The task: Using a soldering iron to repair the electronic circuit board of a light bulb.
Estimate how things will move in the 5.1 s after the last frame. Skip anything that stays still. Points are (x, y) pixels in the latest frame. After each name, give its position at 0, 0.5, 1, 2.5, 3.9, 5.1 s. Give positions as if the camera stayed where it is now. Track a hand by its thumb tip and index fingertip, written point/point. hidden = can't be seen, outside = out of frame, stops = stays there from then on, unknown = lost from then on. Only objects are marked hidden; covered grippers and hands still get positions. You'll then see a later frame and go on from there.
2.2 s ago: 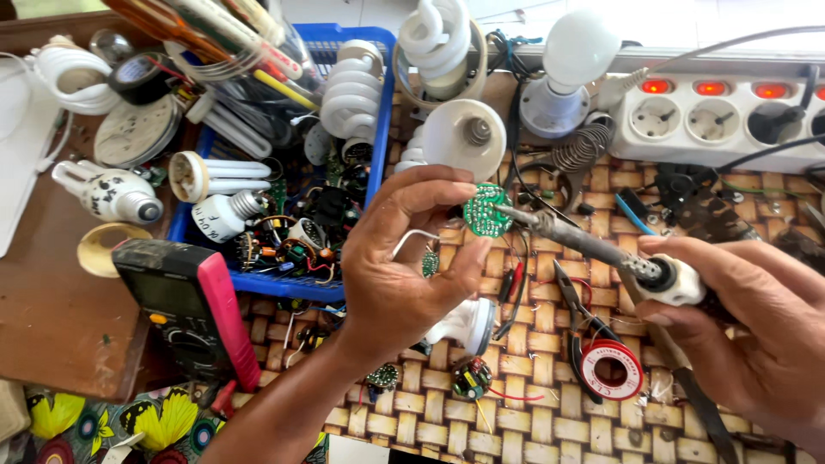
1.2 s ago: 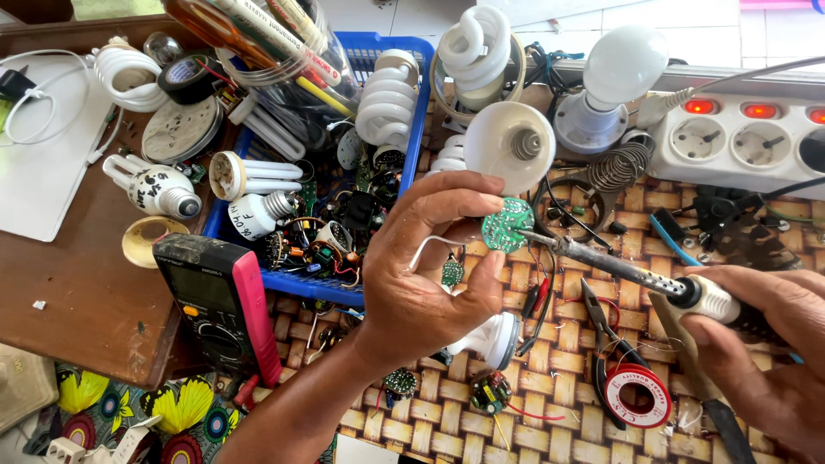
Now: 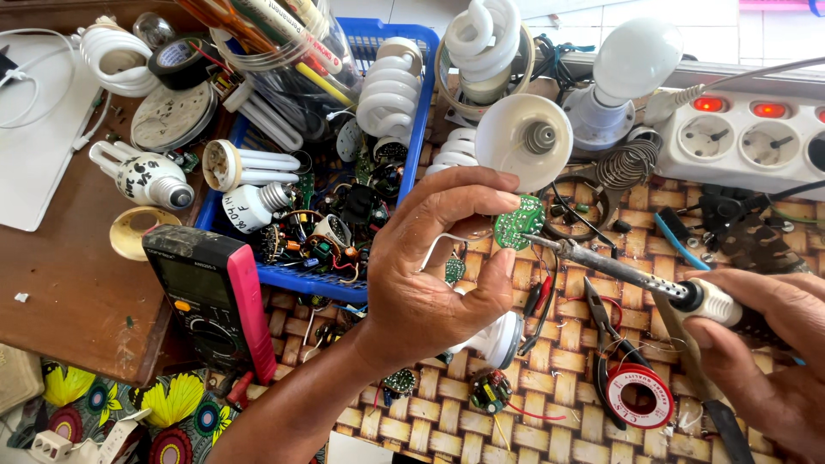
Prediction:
soldering iron: (664, 286) (662, 287) (661, 287) (676, 282) (691, 279) (697, 283)
white plastic bulb housing: (523, 142) (528, 143) (531, 143) (531, 141) (540, 149) (552, 169)
right hand: (697, 333)/(694, 279) (696, 328)/(689, 279) (695, 328)/(691, 276) (704, 321)/(705, 272) (718, 313)/(724, 271) (724, 316)/(737, 272)

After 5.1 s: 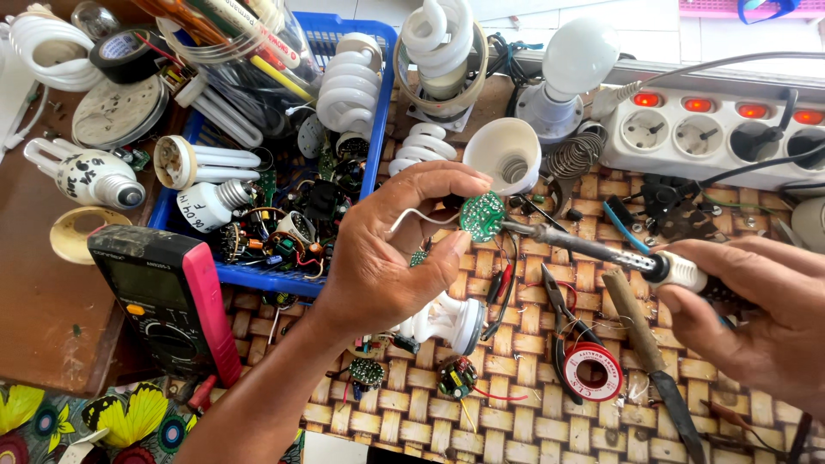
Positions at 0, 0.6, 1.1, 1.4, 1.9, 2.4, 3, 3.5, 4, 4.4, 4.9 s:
soldering iron: (638, 262) (609, 254) (600, 286) (616, 279) (626, 266) (627, 268) (629, 279) (617, 271) (610, 278) stops
round green circuit board: (482, 217) (502, 249) (557, 325) (557, 318) (564, 322) (567, 322) (569, 332) (559, 325) (561, 329) (558, 329) (554, 319)
white plastic bulb housing: (501, 156) (538, 205) (542, 249) (566, 251) (553, 256) (547, 257) (555, 254) (544, 252) (538, 263) (538, 264) (537, 256)
left hand: (459, 236)/(476, 188) (505, 285)/(493, 216) (554, 364)/(549, 285) (561, 361)/(545, 285) (571, 366)/(533, 300) (580, 352)/(549, 324) (546, 359)/(538, 320) (544, 352)/(535, 324) (560, 353)/(539, 322) (559, 351)/(536, 323) (547, 338)/(531, 316)
right hand: (661, 290)/(672, 250) (603, 299)/(623, 263) (574, 358)/(585, 290) (570, 342)/(578, 297) (578, 339)/(578, 299) (586, 341)/(577, 294) (580, 359)/(580, 302) (566, 348)/(572, 299) (571, 350)/(567, 299) (568, 352)/(565, 301) (567, 335)/(566, 290)

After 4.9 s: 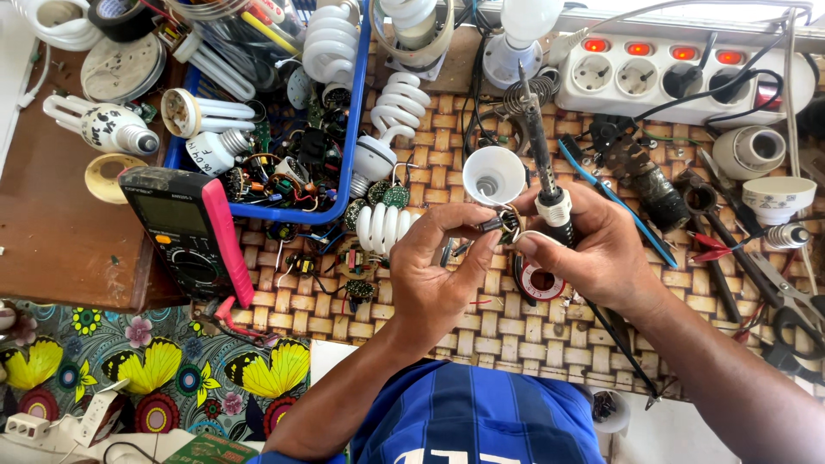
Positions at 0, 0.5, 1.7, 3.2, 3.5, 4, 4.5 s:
soldering iron: (549, 188) (548, 195) (544, 204) (511, 215) (526, 204) (634, 144) (623, 143)
round green circuit board: (507, 224) (508, 232) (513, 248) (483, 241) (501, 225) (587, 170) (581, 169)
white plastic bulb housing: (494, 175) (494, 180) (495, 209) (491, 196) (507, 175) (589, 114) (583, 116)
left hand: (499, 234)/(486, 218) (499, 244)/(484, 223) (492, 252)/(485, 234) (473, 239)/(471, 223) (486, 218)/(487, 206) (459, 190)/(514, 147) (457, 172)/(477, 166)
right hand: (519, 239)/(519, 205) (518, 250)/(520, 210) (541, 254)/(519, 227) (497, 264)/(513, 222) (515, 248)/(531, 203) (591, 196)/(629, 145) (588, 195)/(625, 144)

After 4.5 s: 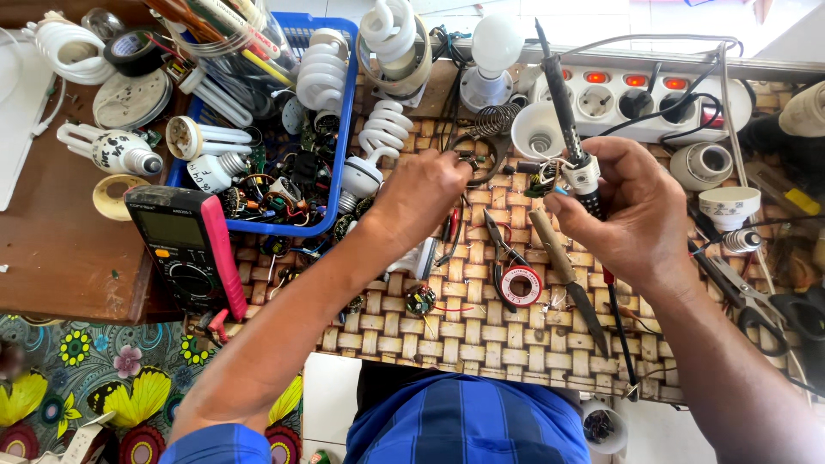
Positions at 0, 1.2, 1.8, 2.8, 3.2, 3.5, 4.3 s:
soldering iron: (576, 155) (524, 183) (500, 205) (523, 189) (527, 194) (525, 198) (507, 221)
round green circuit board: (543, 178) (503, 208) (481, 228) (472, 257) (472, 257) (475, 262) (477, 263)
white plastic bulb housing: (540, 131) (494, 162) (475, 188) (484, 202) (483, 211) (478, 212) (469, 208)
test leads with red and black clips: (451, 224) hidden (410, 214) stops
left hand: (438, 187)/(455, 182) (447, 205)/(451, 193) (495, 256)/(467, 211) (471, 276)/(468, 221) (472, 281)/(469, 233) (469, 284)/(467, 237) (463, 277)/(458, 240)
right hand: (550, 201)/(579, 155) (512, 225)/(525, 182) (493, 251)/(505, 202) (504, 234)/(524, 187) (513, 240)/(534, 191) (513, 244)/(530, 194) (498, 267)/(507, 220)

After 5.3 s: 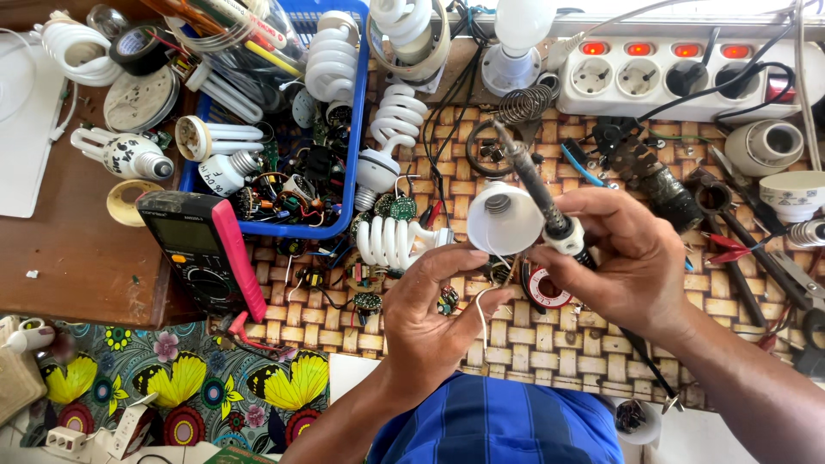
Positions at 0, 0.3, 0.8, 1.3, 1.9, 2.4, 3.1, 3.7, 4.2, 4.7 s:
soldering iron: (554, 219) (568, 185) (523, 201) (533, 183) stops
round green circuit board: (500, 271) (455, 245) (415, 240) (440, 248) (494, 265) (510, 273) (502, 284) (506, 293) (507, 284) (496, 242)
white plastic bulb housing: (504, 219) (463, 196) (421, 190) (445, 197) (492, 210) (485, 218) (480, 230) (485, 238) (485, 231) (472, 199)
left hand: (509, 294)/(481, 261) (469, 269)/(439, 236) (432, 260)/(399, 229) (453, 265)/(423, 240) (491, 291)/(466, 249) (464, 308)/(480, 266) (496, 295)/(484, 276) (505, 308)/(486, 285) (501, 299)/(488, 276) (409, 278)/(405, 268)
right hand: (536, 257)/(558, 207) (551, 213)/(577, 172) (521, 230)/(530, 195) (529, 203)/(547, 172) (495, 303)/(521, 245) (516, 301)/(522, 247) (519, 302)/(514, 256) (523, 314)/(512, 265) (523, 306)/(512, 259) (501, 268)/(500, 221)

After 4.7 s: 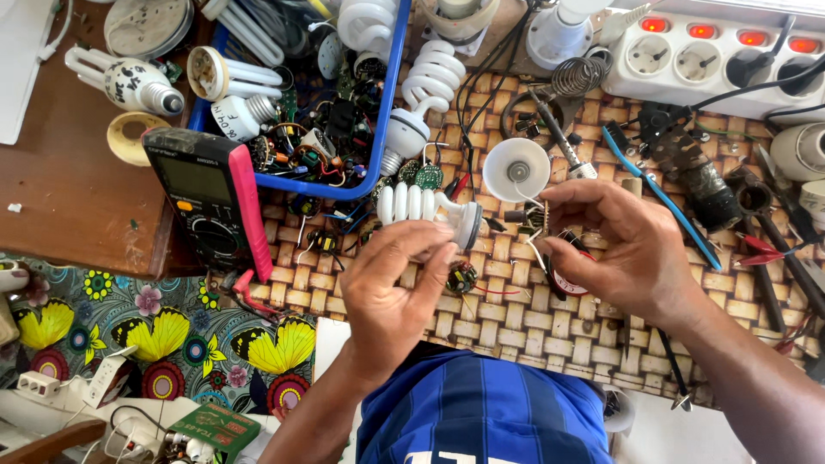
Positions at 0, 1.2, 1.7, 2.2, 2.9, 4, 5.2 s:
round green circuit board: (538, 219) (503, 227) (503, 228) (502, 232) (505, 234) (510, 239) (510, 228)
white plastic bulb housing: (517, 170) (491, 186) (493, 187) (500, 188) (505, 190) (509, 196) (510, 188)
white spiral bulb with grey rim: (427, 214) (427, 214) (427, 214) (427, 214) (427, 214) (429, 217) (349, 246)
left hand: (449, 247)/(446, 235) (424, 286)/(421, 277) (452, 285)/(450, 276) (456, 282)/(454, 273) (454, 279)/(453, 268) (446, 244)/(445, 240) (361, 258)/(350, 265)
right hand: (540, 246)/(545, 197) (512, 251)/(516, 209) (512, 254)/(517, 213) (516, 258)/(518, 215) (518, 258)/(520, 222) (522, 259)/(526, 227) (522, 253)/(530, 216)

